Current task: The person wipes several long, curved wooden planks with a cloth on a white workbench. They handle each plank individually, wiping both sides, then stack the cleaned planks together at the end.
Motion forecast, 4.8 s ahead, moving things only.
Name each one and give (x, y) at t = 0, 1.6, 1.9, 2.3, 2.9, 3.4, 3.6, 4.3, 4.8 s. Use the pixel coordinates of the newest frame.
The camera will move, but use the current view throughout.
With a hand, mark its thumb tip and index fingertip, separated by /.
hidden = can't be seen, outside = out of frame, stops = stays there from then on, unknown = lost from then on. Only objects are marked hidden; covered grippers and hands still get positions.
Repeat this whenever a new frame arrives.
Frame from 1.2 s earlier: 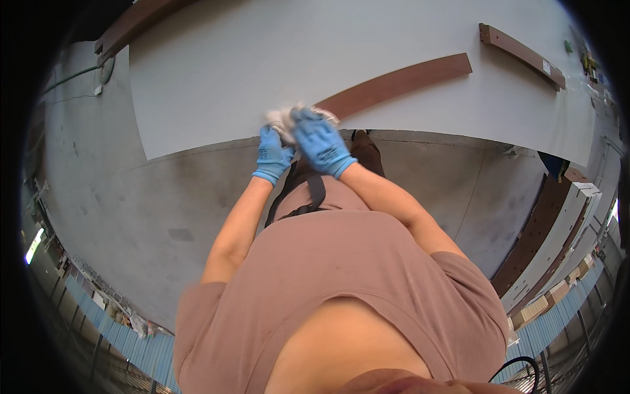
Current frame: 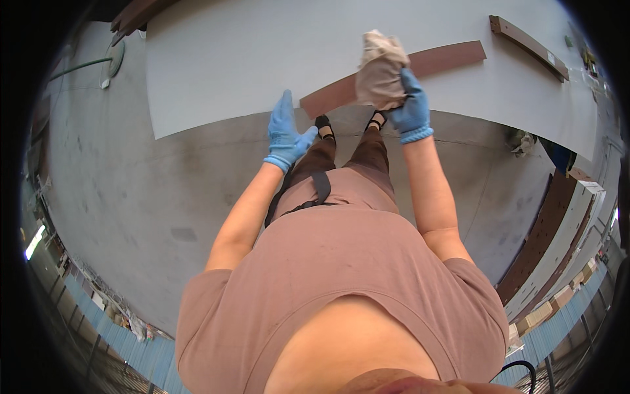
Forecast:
beige wiping cloth: (381, 71) (315, 113) (466, 114) (473, 110) (464, 105) (436, 84) (413, 67) (493, 104) (433, 58)
short curved brown plank: (406, 67) (393, 65) (415, 38) (528, 42) (526, 37) (528, 39) (528, 39) (528, 39) hidden
short curved brown plank: hidden hidden outside outside outside outside outside (386, 44) (446, 79)
left hand: (311, 127)/(286, 90) (290, 111)/(321, 107) (297, 98)/(310, 84) (470, 23)/(472, 27) (480, 18)/(465, 13) outside (185, 4)/outside (397, 63)/(401, 39) (354, 94)/(354, 52)
right hand: (402, 70)/(389, 60) (339, 132)/(325, 116) (470, 125)/(470, 117) (478, 122)/(478, 115) (472, 112)/(467, 107) (443, 90)/(439, 86) (420, 73)/(418, 71) (499, 111)/(499, 108) (431, 92)/(433, 71)

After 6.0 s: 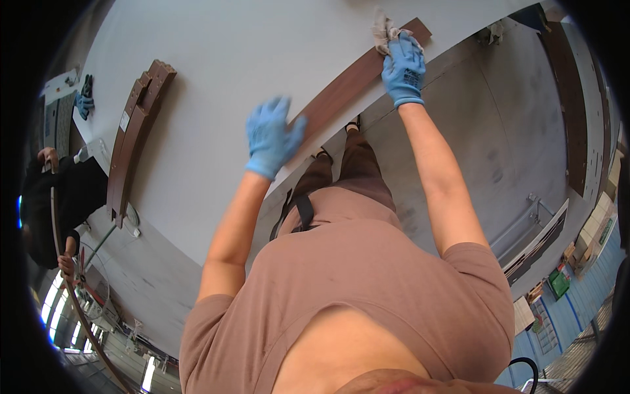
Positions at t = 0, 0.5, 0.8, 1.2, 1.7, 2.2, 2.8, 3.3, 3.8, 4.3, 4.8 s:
beige wiping cloth: (390, 36) (387, 69) (356, 104) (320, 149) (328, 101) (368, 4) (275, 183) (339, 140) (381, 81) (383, 59) (349, 71)
short curved brown plank: (340, 94) (345, 88) (348, 84) (353, 79) (347, 91) (330, 105) (320, 98) (359, 69) outside outside outside
left hand: (300, 119)/(288, 99) (424, 47)/(425, 34) (416, 54)/(425, 31) (339, 62)/(324, 34) (302, 161)/(316, 155) (281, 146)/(322, 158) (245, 143)/(321, 148) (292, 143)/(299, 125) outside outside outside
right hand: (386, 55)/(392, 36) (349, 79)/(350, 69) (263, 191)/(258, 186) (344, 153)/(330, 145) (343, 130)/(336, 109) (376, 17)/outside (295, 209)/(269, 201) (383, 157)/(363, 139) (403, 96)/(391, 82) (405, 74)/(394, 62) (372, 75)/(361, 68)

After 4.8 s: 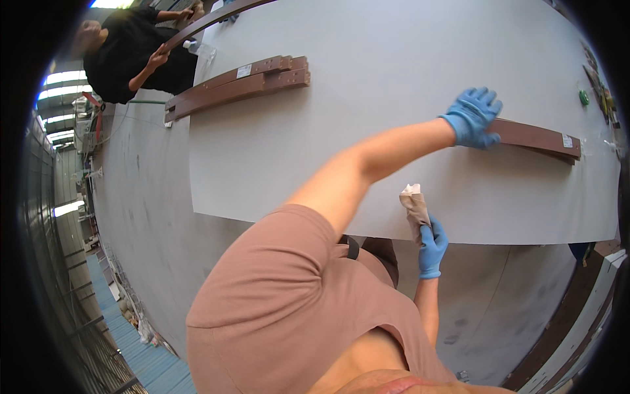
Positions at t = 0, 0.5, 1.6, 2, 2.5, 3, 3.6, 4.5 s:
beige wiping cloth: (414, 209) (360, 191) (439, 214) (416, 193) (351, 202) (348, 207) (299, 218) (282, 224)
short curved brown plank: (219, 96) (219, 95) (346, 223) (329, 227) (329, 226) (324, 228) (315, 231) (312, 228)
left hand: (493, 138)/(493, 109) (240, 107)/(236, 78) (380, 220)/(391, 200) (285, 239)/(279, 211) (287, 236)/(283, 211) (288, 234)/(282, 208) (278, 234)/(263, 211) (263, 230)/(283, 232)
right hand: (425, 226)/(423, 214) (370, 203)/(370, 193) (435, 230)/(444, 219) (416, 212)/(422, 198) (360, 221)/(358, 208) (360, 218)/(359, 205) (300, 232)/(294, 219) (288, 238)/(280, 224)

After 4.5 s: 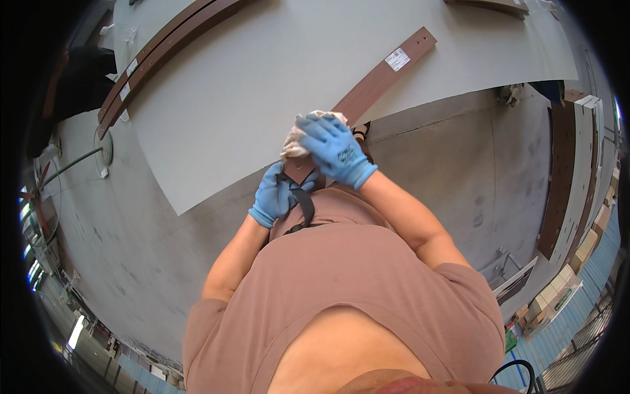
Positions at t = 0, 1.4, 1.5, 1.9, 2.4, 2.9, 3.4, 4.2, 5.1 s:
beige wiping cloth: (305, 133) (444, 102) (445, 102) (445, 90) (432, 84) (419, 77) (389, 73) (375, 54) (303, 93)
short curved brown plank: (356, 101) (399, 50) (437, 29) outside outside outside stops
long curved brown plank: hidden (176, 38) (176, 38) (176, 38) (176, 38) (172, 44) (179, 48) (356, 82) (347, 86)
left hand: (278, 162)/(301, 154) (287, 109)/(300, 106) (323, 73)/(337, 74) outside outside/(416, 1) (201, 47)/(182, 27) (198, 49)/(196, 30) (299, 114)/(276, 81) (258, 141)/(237, 113)
right hand: (318, 148)/(304, 132) (449, 111)/(450, 104) (451, 109)/(450, 103) (452, 98)/(449, 92) (441, 89)/(436, 85) (429, 81)/(425, 78) (399, 79)/(395, 75) (378, 89)/(373, 67) (315, 109)/(310, 90)

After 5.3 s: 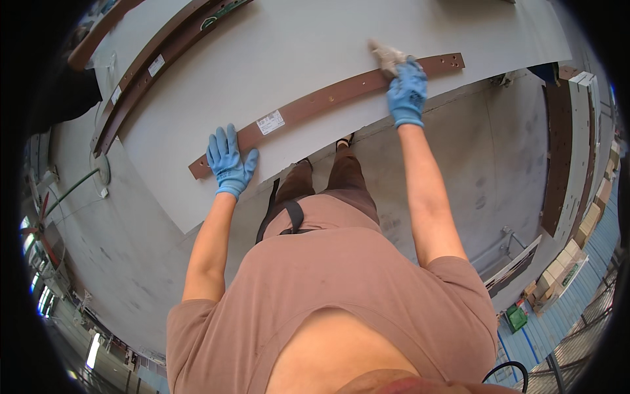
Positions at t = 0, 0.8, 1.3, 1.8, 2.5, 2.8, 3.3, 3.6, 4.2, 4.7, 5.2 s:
beige wiping cloth: (390, 59) (383, 63) (384, 61) (384, 60) (453, 44) (385, 44) (208, 155) (200, 160) (295, 96) (223, 141) (197, 154)
long curved brown plank: (329, 98) (326, 97) (326, 98) (325, 98) (339, 93) (327, 99) (293, 110) (283, 114) (281, 115) (291, 113) (288, 113)
left hand: (255, 151)/(231, 127) (255, 151)/(231, 126) (257, 151)/(232, 127) (257, 151)/(232, 126) (253, 153)/(230, 128) (218, 156)/(194, 151) (184, 175)/(194, 162) (167, 184)/(193, 159) (210, 168)/(193, 158) (207, 166)/(193, 157) (183, 168)/(197, 160)
right hand: (394, 74)/(398, 61) (369, 85)/(385, 71) (366, 86)/(386, 69) (371, 79)/(386, 66) (463, 58)/(468, 50) (393, 66)/(394, 47) (221, 171)/(206, 161) (203, 176)/(192, 169) (314, 100)/(301, 85) (243, 145)/(230, 135) (205, 169)/(193, 159)

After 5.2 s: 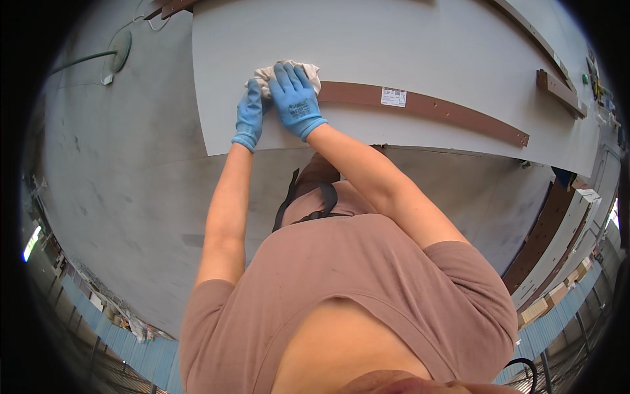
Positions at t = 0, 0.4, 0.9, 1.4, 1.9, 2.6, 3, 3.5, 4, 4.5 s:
beige wiping cloth: (282, 78) (234, 72) (426, 103) (411, 116) (525, 101) (281, 152) (369, 108) (485, 91) (513, 124) (501, 118)
long curved brown plank: (419, 103) (418, 102) (425, 106) (433, 128) (423, 126) (414, 124) (419, 122) (421, 121) (498, 123) (585, 151)
left hand: (254, 82)/(265, 84) (227, 82)/(259, 79) (296, 102)/(304, 74) (305, 138)/(309, 152) (286, 132)/(295, 148) (256, 104)/(307, 130) (252, 103)/(317, 121) (311, 137)/(322, 132) (369, 166)/(358, 110) (547, 129)/(567, 132)
right hand: (280, 98)/(274, 80) (247, 74)/(241, 69) (440, 108)/(435, 97) (421, 141)/(426, 118) (520, 108)/(527, 104) (285, 181)/(272, 167) (358, 130)/(352, 102) (488, 105)/(495, 92) (509, 126)/(507, 124) (501, 127)/(502, 122)

